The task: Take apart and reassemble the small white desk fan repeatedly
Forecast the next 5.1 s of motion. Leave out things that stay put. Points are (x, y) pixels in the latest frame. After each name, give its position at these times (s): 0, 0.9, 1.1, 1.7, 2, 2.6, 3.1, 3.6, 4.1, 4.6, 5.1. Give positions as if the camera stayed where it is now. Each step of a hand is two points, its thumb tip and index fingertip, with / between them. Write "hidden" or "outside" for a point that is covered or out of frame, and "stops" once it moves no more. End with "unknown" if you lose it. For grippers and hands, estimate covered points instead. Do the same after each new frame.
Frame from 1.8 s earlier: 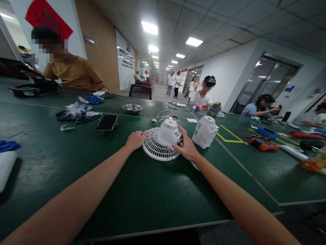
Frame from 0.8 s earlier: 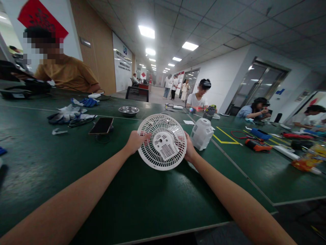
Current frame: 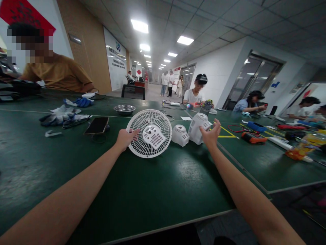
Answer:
white fan grille with motor: (149, 133) (149, 133) (149, 134) (149, 134) (149, 134) (150, 133) (150, 133) (150, 133) (158, 131) (150, 149) (151, 150)
stack of white motor covers: (199, 128) (186, 124) (197, 121) (203, 125) (204, 125) (203, 128) stops
white vented motor cover: hidden hidden hidden hidden hidden (188, 121) (176, 132) stops
left hand: (140, 130)/(138, 131) (140, 130)/(138, 131) (140, 130)/(138, 131) (140, 130)/(138, 132) (140, 130)/(138, 131) (140, 130)/(138, 131) (140, 130)/(139, 131) (140, 130)/(139, 131) (135, 123)/(143, 131) (141, 131)/(144, 135) (142, 132)/(143, 135)
right hand: (202, 127)/(215, 120) (184, 131)/(192, 125) (195, 126)/(205, 123) (205, 125)/(216, 121) (207, 125)/(217, 120) (189, 130)/(198, 121) (176, 141)/(182, 135) (169, 136)/(164, 141) (172, 133)/(169, 133) (163, 150)/(167, 137) (175, 141)/(180, 126)

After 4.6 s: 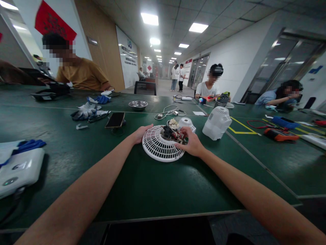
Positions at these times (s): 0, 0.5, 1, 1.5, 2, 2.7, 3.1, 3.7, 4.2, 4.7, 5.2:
white fan grille with motor: (164, 143) (164, 143) (163, 143) (164, 143) (164, 145) (164, 146) (165, 146) (166, 142) (166, 142) (163, 144) (164, 150)
white vented motor cover: (186, 125) (187, 127) (197, 122) (189, 118) (172, 131) (173, 126) (173, 123) (171, 122) (171, 121) (170, 124) (170, 125)
left hand: (154, 125)/(157, 129) (155, 127)/(156, 129) (155, 127)/(156, 130) (156, 127)/(156, 130) (156, 126)/(157, 130) (155, 126)/(155, 130) (154, 125)/(154, 130) (153, 124)/(153, 128) (153, 124)/(152, 128) (152, 126)/(153, 127) (169, 138)/(167, 119)
right hand: (176, 144)/(180, 131) (188, 136)/(193, 121) (206, 124)/(199, 125) (199, 122)/(194, 119) (179, 141)/(181, 121) (177, 141)/(184, 124) (177, 140)/(184, 124) (177, 136)/(183, 120) (176, 136)/(182, 120) (176, 139)/(180, 121) (174, 140)/(179, 122)

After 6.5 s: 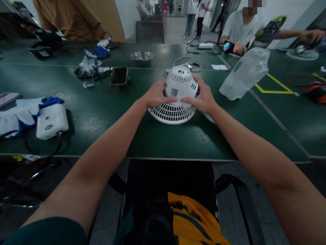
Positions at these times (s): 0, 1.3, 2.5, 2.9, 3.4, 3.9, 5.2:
white fan grille with motor: (172, 109) (172, 109) (172, 109) (176, 101) (182, 79) (180, 87) (175, 88)
stack of white motor covers: (245, 73) (245, 73) (245, 73) (245, 73) (245, 73) (245, 73) (238, 71)
white vented motor cover: (181, 84) (181, 88) (185, 87) (187, 83) (194, 85) (204, 81) (212, 87)
left hand: (177, 101)/(176, 85) (175, 103)/(176, 84) (180, 103)/(178, 70) (160, 82)/(161, 83) (165, 81)/(166, 78) (166, 85)/(164, 87) (163, 85)/(162, 86)
right hand: (184, 102)/(188, 75) (183, 103)/(188, 77) (182, 104)/(192, 68) (188, 100)/(199, 70) (202, 79)/(192, 86) (201, 86)/(210, 74) (227, 82)/(246, 77)

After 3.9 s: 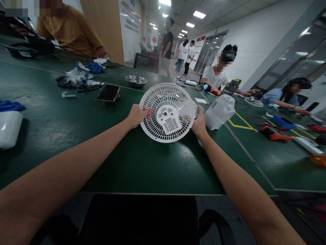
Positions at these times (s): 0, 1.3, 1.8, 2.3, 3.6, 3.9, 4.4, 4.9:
stack of white motor covers: (220, 112) (214, 107) (213, 108) (225, 97) (224, 108) stops
white vented motor cover: (188, 111) (194, 117) (194, 117) (194, 117) hidden hidden hidden hidden
right hand: (185, 115)/(192, 107) (206, 114)/(219, 113) (202, 117)/(216, 118) (212, 108)/(222, 109) (223, 109)/(237, 108) (225, 109)/(239, 108) stops

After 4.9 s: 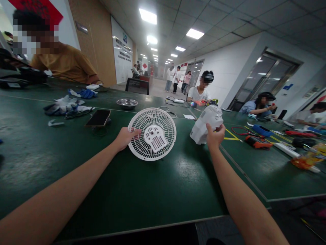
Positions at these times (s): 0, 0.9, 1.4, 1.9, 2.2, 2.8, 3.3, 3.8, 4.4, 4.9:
white fan grille with motor: (152, 134) (152, 134) (152, 134) (154, 135) (149, 145) (150, 145) (151, 145) (150, 147) (148, 158) (148, 158)
white vented motor cover: hidden (180, 130) (176, 128) (176, 128) (176, 128) (176, 131) (173, 124) (153, 132) (149, 137) (149, 136)
left hand: (142, 131)/(141, 131) (141, 131)/(141, 130) (141, 129)/(140, 129) (131, 120)/(140, 126) (140, 129)/(142, 132) (142, 130)/(142, 134) (142, 129)/(141, 133) (144, 132)/(144, 127) (152, 148)/(154, 136) (152, 147)/(154, 136)
right hand: (208, 124)/(219, 123) (178, 138)/(186, 134) (166, 137)/(157, 143) (169, 135)/(175, 132) (160, 145)/(166, 137) (177, 137)/(184, 124) (183, 126)/(180, 122) (163, 142)/(168, 121) (161, 148)/(166, 122) (160, 148)/(164, 121)

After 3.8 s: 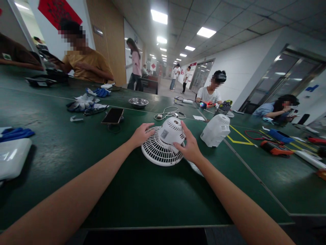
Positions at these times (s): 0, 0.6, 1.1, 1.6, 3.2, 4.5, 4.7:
white fan grille with motor: (161, 147) (160, 157) (160, 157) (160, 157) (160, 157) (167, 136) (166, 138)
white vented motor cover: (172, 133) (170, 137) (171, 136) (170, 137) (174, 135) (179, 137) (188, 131)
left hand: (156, 131)/(156, 126) (165, 148)/(166, 135) (165, 147)/(166, 136) (165, 148)/(166, 134) (169, 146)/(169, 122) (157, 129)/(155, 130) (158, 130)/(155, 130)
right hand: (175, 143)/(182, 121) (174, 148)/(180, 123) (173, 148)/(179, 121) (171, 149)/(179, 123) (173, 147)/(181, 122) (182, 134)/(172, 139) (187, 134)/(190, 127)

